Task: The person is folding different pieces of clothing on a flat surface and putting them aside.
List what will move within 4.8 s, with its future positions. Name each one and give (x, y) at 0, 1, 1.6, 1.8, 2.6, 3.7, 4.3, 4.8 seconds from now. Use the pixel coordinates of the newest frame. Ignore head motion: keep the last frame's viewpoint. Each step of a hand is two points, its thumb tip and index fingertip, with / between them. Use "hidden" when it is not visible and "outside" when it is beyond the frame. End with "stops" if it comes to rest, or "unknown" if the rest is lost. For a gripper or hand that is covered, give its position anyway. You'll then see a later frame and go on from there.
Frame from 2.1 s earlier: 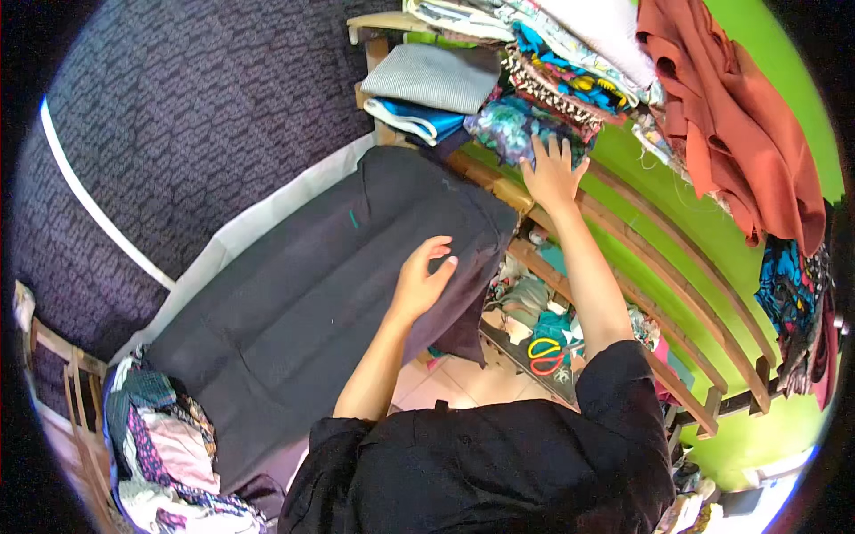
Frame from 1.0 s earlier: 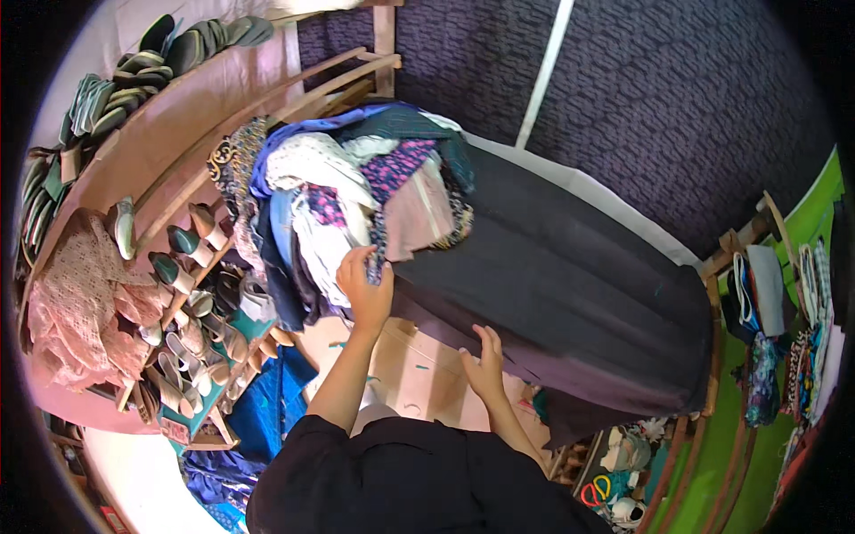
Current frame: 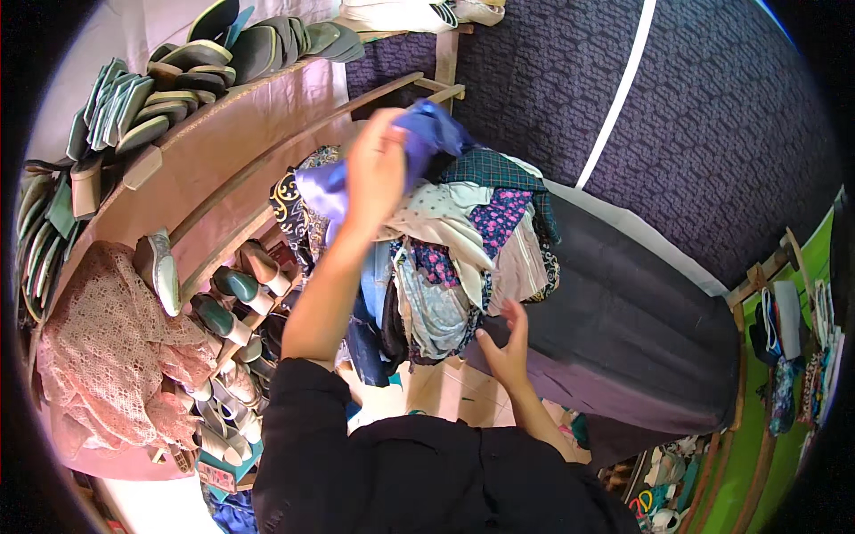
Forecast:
blue-purple satin cloth: (407, 144) (590, 385) (595, 419) (577, 467) (584, 462) (620, 391) (633, 354) (637, 286)
left hand: (398, 130)/(410, 115) (573, 347)/(583, 345) (617, 482)/(605, 472) (607, 482)/(593, 483) (585, 453)/(587, 439) (552, 260)/(550, 247) (542, 173)/(543, 194) (592, 110)/(588, 109)
right hand: (484, 333)/(505, 304) (663, 483)/(667, 472) (618, 508)/(647, 482) (596, 491)/(603, 479) (642, 467)/(639, 463) (751, 410)/(745, 404) (778, 374)/(776, 360) (775, 284)/(772, 273)

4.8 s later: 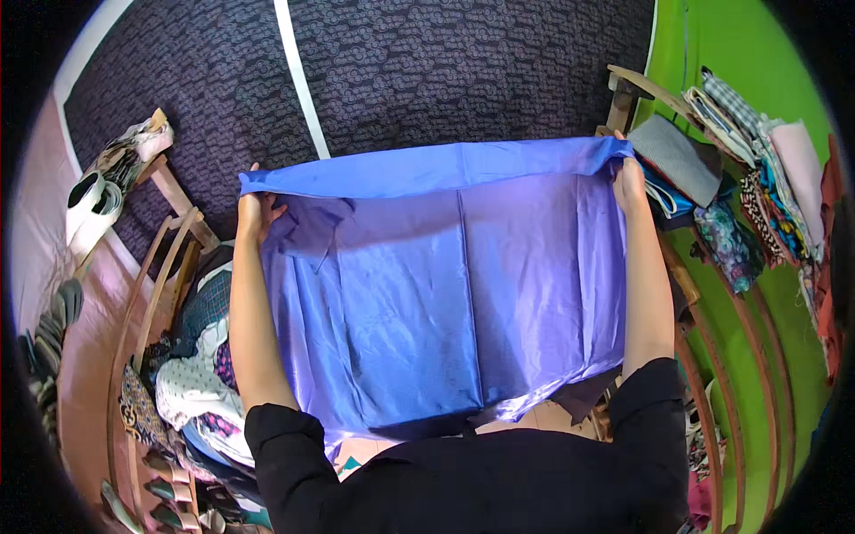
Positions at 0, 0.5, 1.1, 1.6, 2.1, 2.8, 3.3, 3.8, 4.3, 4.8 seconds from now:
blue-purple satin cloth: (441, 280) (443, 283) (443, 306) (465, 335) (451, 339) (441, 341) (427, 326) (432, 334) (430, 331) (436, 324)
left hand: (248, 171)/(258, 163) (273, 214)/(276, 209) (249, 212)/(250, 196) (475, 285)/(481, 279) (470, 308)/(483, 288) (465, 292)/(466, 284) (410, 273)/(417, 259) (462, 292)/(463, 286) (458, 298)/(461, 287) (457, 272)/(453, 267)
right hand: (623, 144)/(612, 133) (606, 169)/(602, 157) (648, 208)/(645, 197) (493, 263)/(486, 255) (491, 310)/(487, 299) (488, 305)/(484, 290) (490, 326)/(481, 318) (475, 290)/(478, 279) (471, 293)/(477, 291) (494, 284)/(506, 269)

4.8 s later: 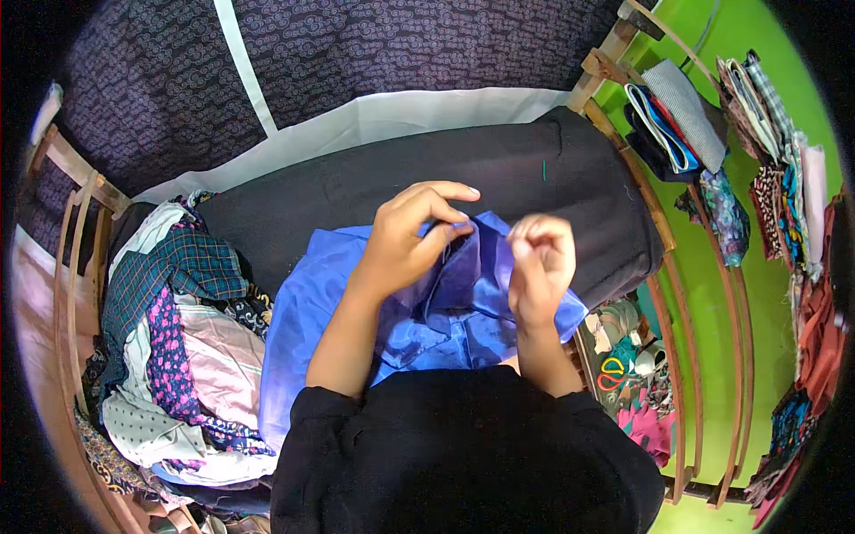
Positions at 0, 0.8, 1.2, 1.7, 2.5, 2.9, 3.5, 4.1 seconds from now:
blue-purple satin cloth: (430, 307) (440, 311) (535, 431) (616, 462) (647, 469) (635, 461) (636, 454) (641, 451)
left hand: (453, 225)/(452, 221) (314, 55)/(304, 70) (196, 113)/(201, 132) (566, 360)/(541, 382) (634, 312)/(619, 315) (608, 283)/(594, 283) (600, 330)/(586, 332) (540, 395)/(522, 405)
right hand: (512, 246)/(531, 227) (509, 314)/(483, 291) (595, 435)/(597, 419) (659, 461)/(669, 452) (650, 502)/(655, 504) (641, 513)/(645, 510) (667, 477)/(671, 476) (722, 411)/(714, 405)

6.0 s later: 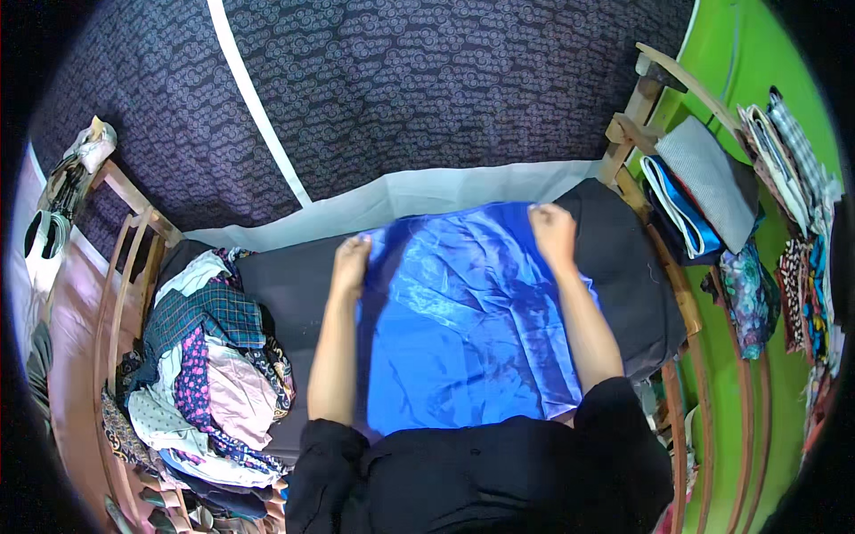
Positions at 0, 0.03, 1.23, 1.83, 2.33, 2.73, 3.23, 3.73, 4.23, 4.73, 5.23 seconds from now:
blue-purple satin cloth: (468, 320) (470, 321) (449, 356) (453, 367) (495, 451) (566, 509) (620, 529) (633, 530) (616, 518) (590, 469) (539, 335)
left hand: (362, 236)/(367, 243) (373, 240)/(379, 245) (465, 373)/(467, 363) (421, 361)/(425, 353) (432, 437)/(433, 427) (528, 507)/(532, 498) (596, 505)/(596, 490) (629, 502)/(625, 483) (603, 498)/(589, 478) (529, 454)/(521, 403) (350, 109)/(373, 109)
right hand: (538, 204)/(541, 214) (524, 214)/(527, 225) (430, 282)/(420, 265) (510, 268)/(497, 257) (596, 413)/(592, 404) (652, 489)/(649, 483) (681, 511)/(685, 503) (709, 497)/(713, 488) (718, 467)/(718, 454) (740, 365)/(724, 350) (680, 161)/(657, 147)

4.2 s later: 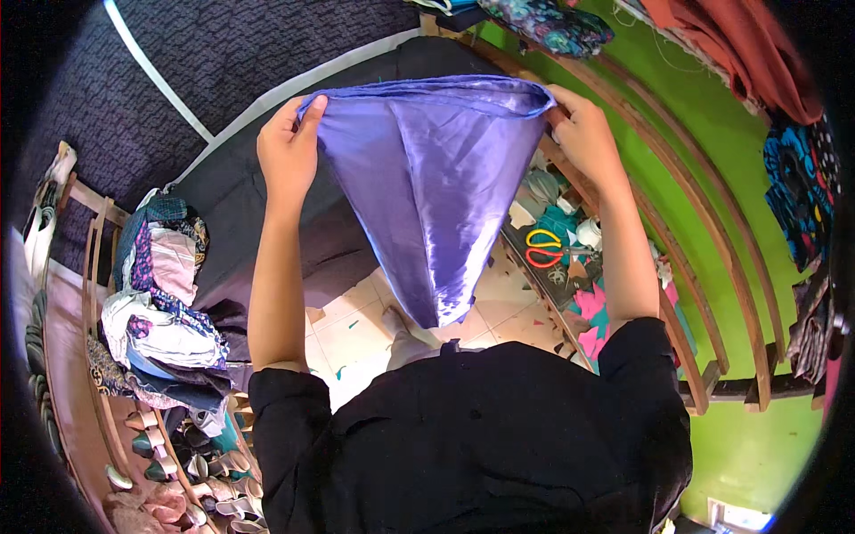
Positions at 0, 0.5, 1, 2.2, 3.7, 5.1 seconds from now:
blue-purple satin cloth: (434, 180) (343, 118) (292, 73) (341, 146) (353, 150) (345, 162)
left hand: (321, 99)/(320, 104) (219, 54)/(230, 56) (185, 26)/(194, 25) (267, 138)/(264, 139) (370, 222)/(369, 222) (322, 225)/(330, 227)
right hand: (552, 106)/(537, 92) outside/(405, 3) outside (346, 103)/(350, 88) (438, 156)/(444, 161) (419, 162)/(416, 169)

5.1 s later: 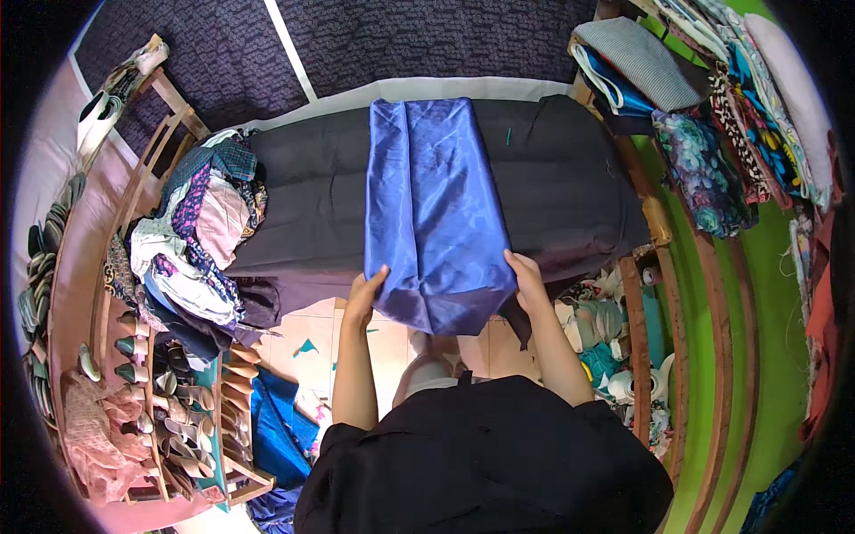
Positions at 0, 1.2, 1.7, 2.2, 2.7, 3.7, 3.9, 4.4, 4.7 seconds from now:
blue-purple satin cloth: (434, 214) (404, 301) (372, 405) (306, 505) (320, 452) (392, 166) (393, 143) (390, 113) (390, 107)
left hand: (381, 267)/(389, 267) (334, 343)/(351, 342) (304, 435)/(310, 430) (225, 499)/(223, 480) (205, 376)/(216, 365) (270, 40)/(277, 48) (299, 14)/(302, 24) outside/(329, 1) (321, 31)/(326, 36)
right hand: (507, 253)/(500, 258) (496, 350)/(489, 334) (467, 442)/(467, 441) (434, 515)/(444, 503) (439, 406)/(436, 384) (522, 39)/(522, 33) (497, 19)/(499, 15) outside (459, 16)/(456, 16)

